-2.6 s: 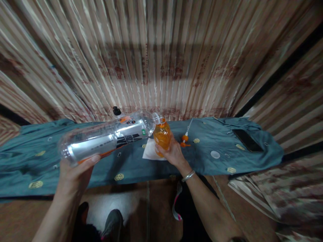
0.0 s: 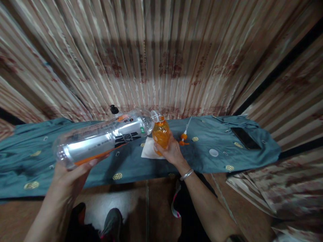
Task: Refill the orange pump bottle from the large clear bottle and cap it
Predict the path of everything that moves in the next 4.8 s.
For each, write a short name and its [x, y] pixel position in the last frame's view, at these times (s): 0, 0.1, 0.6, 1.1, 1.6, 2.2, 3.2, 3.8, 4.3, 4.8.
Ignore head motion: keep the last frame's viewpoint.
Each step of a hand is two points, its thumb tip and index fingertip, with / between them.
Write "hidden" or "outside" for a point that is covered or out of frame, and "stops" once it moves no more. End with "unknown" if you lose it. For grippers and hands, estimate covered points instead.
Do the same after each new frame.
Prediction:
left hand: [102, 157]/[85, 133] [102, 158]/[84, 133] [101, 160]/[78, 132] [101, 160]/[77, 133] [101, 161]/[77, 133] [100, 161]/[79, 133] [100, 160]/[75, 132] [102, 160]/[80, 135] [101, 158]/[79, 132] [100, 159]/[80, 135]

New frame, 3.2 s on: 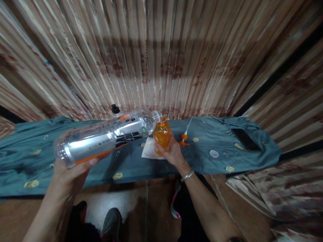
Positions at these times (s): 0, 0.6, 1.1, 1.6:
left hand: [101, 160]/[76, 131] [103, 159]/[82, 135] [102, 158]/[80, 131] [101, 158]/[81, 134]

